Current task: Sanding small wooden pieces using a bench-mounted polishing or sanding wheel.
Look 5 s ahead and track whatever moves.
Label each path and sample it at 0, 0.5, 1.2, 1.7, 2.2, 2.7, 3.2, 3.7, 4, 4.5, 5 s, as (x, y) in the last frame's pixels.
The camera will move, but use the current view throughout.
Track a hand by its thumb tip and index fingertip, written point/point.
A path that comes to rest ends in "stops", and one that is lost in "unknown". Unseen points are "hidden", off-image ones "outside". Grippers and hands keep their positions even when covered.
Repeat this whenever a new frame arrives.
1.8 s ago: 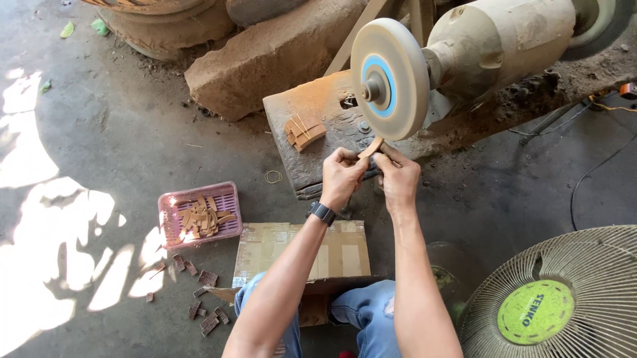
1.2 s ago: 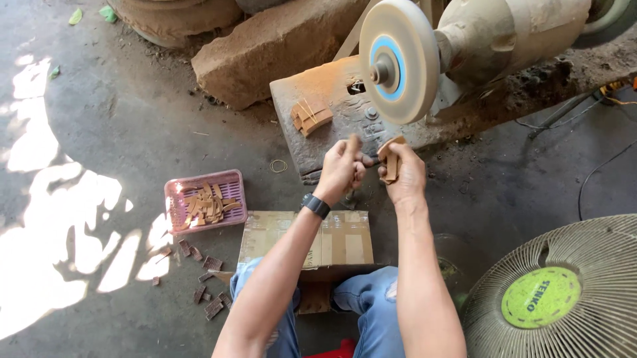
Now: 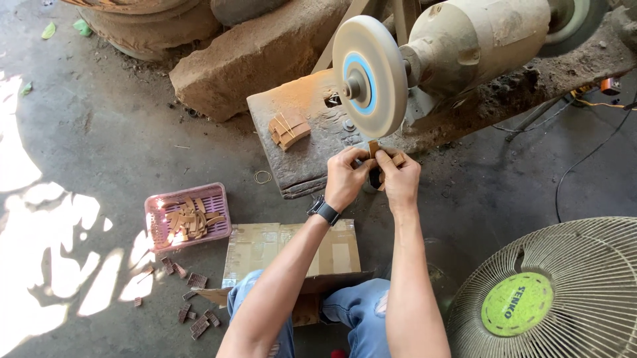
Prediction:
handful of small curved wooden pieces: (392, 164) (389, 161) (389, 161) (390, 161) (393, 162) (397, 162) (398, 161) (396, 161) (377, 163) (376, 180) (402, 159)
small curved wooden piece: (373, 150) (370, 149) (368, 148) (368, 149) (371, 150) (375, 150) (375, 150) (373, 151) (356, 155) (364, 154) (379, 146)
left hand: (374, 161)/(369, 155) (367, 158)/(365, 155) (367, 158)/(366, 154) (369, 159)/(365, 155) (370, 160)/(368, 156) (373, 159)/(371, 155) (375, 158)/(373, 155) (373, 159)/(371, 156) (356, 163)/(351, 160) (358, 167)/(355, 164) (372, 144)/(374, 148)
right hand: (380, 152)/(379, 148) (375, 149)/(373, 147) (374, 148)/(372, 148) (375, 149)/(373, 151) (378, 149)/(376, 151) (381, 148)/(379, 148) (383, 149)/(381, 147) (379, 149)/(377, 150) (361, 152)/(361, 163) (371, 155)/(372, 156) (390, 142)/(390, 141)

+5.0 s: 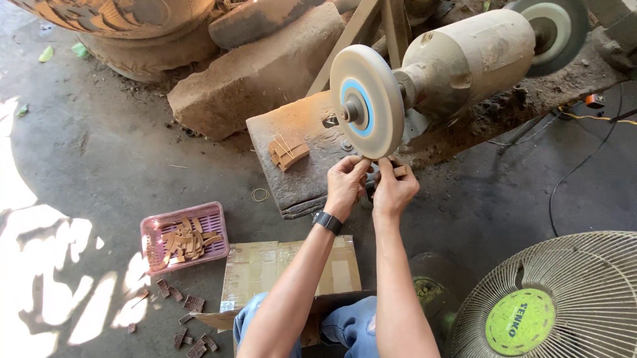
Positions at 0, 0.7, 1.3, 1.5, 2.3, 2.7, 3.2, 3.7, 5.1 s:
handful of small curved wooden pieces: (396, 174) (377, 172) (382, 173) (382, 181) (383, 170) (388, 172) (381, 175) (397, 177) (388, 170)
small curved wooden piece: (373, 161) (358, 160) (365, 159) (371, 161) (365, 159) (370, 160) (362, 170) (377, 163) (367, 158)
left hand: (366, 159)/(368, 163) (352, 165)/(346, 165) (364, 164)/(356, 170) (369, 160)/(365, 165) (363, 167)/(357, 169) (370, 163)/(363, 167) (360, 171)/(359, 162) (368, 161)/(366, 167) (368, 162)/(360, 166)
right hand: (384, 157)/(383, 156) (367, 164)/(364, 160) (374, 163)/(370, 154) (378, 158)/(375, 151) (372, 166)/(370, 156) (377, 163)/(375, 154) (365, 172)/(365, 168) (386, 160)/(386, 156) (376, 160)/(372, 152)

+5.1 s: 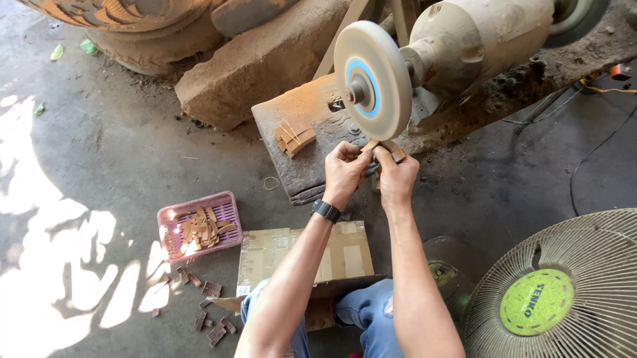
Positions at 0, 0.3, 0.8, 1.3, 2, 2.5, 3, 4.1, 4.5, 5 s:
handful of small curved wooden pieces: (391, 157) (391, 161) (383, 174) (381, 177) (395, 169) stops
left hand: (370, 150)/(362, 155) (369, 152)/(362, 157) (359, 158)/(358, 166) (357, 156)/(365, 177) (374, 162)/(370, 156) stops
right hand: (378, 148)/(374, 139) (378, 149)/(377, 139) (382, 151)/(380, 152) (359, 184)/(360, 186) (378, 155)/(377, 150) (373, 154)/(374, 149) (372, 153)/(373, 147) (377, 152)/(376, 149) (380, 151)/(379, 148) (375, 151)/(375, 146)

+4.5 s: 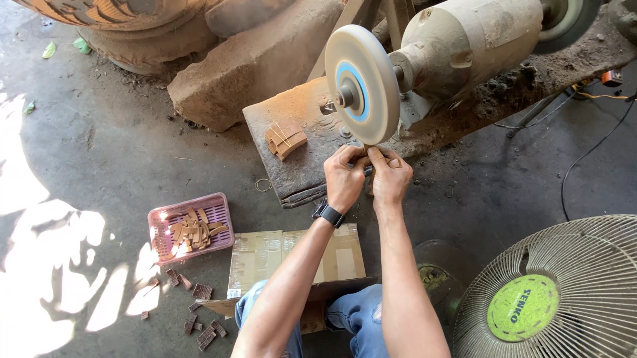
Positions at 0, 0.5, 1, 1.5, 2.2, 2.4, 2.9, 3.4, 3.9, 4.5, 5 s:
handful of small curved wooden pieces: (391, 163) (387, 161) (389, 162) (392, 162) (360, 177) (366, 183) (368, 172) (388, 164) (369, 177) stops
small curved wooden piece: (367, 149) (363, 147) (364, 147) (368, 148) (341, 158) (351, 160) (359, 142) (368, 145) (357, 151) (362, 153) (357, 151)
left hand: (365, 157)/(365, 153) (362, 157)/(361, 152) (363, 157)/(362, 152) (365, 157)/(365, 152) (341, 162)/(337, 157) (352, 170)/(345, 156) (350, 147)/(352, 147) (362, 148)/(363, 149) (355, 156)/(351, 157) (363, 156)/(358, 158) (353, 159)/(348, 162)
right hand: (373, 147)/(372, 145) (368, 147)/(368, 143) (369, 147)/(369, 143) (372, 146)/(372, 142) (343, 153)/(344, 156) (356, 153)/(354, 155) (366, 142)/(365, 144) (379, 140)/(379, 138) (366, 152)/(364, 144) (371, 153)/(368, 143) (364, 160)/(363, 151)

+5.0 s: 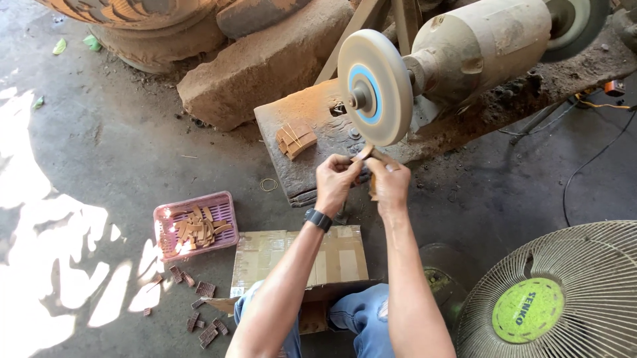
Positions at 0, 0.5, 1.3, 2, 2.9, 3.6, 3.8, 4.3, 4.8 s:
handful of small curved wooden pieces: (375, 183) (382, 185) (390, 170) (382, 177) (381, 179) (383, 182) (383, 182) (320, 187) (220, 200)
small curved wooden piece: (363, 153) (370, 153) (369, 158) (371, 147) (369, 150) (371, 153) (371, 148) (305, 175) hidden
left hand: (359, 161)/(354, 164) (366, 161)/(360, 164) (368, 162)/(367, 152) (368, 150)/(367, 154) (368, 153)/(362, 157) (370, 157)/(365, 160) (369, 156)/(362, 162) (280, 204)/(279, 196) (197, 195)/(218, 181)
right hand: (370, 162)/(369, 153) (377, 161)/(375, 149) (373, 166)/(373, 157) (385, 147)/(384, 143) (377, 155)/(375, 144) (378, 155)/(376, 147) (377, 154)/(374, 148) (309, 173)/(304, 175) (202, 198)/(210, 184)

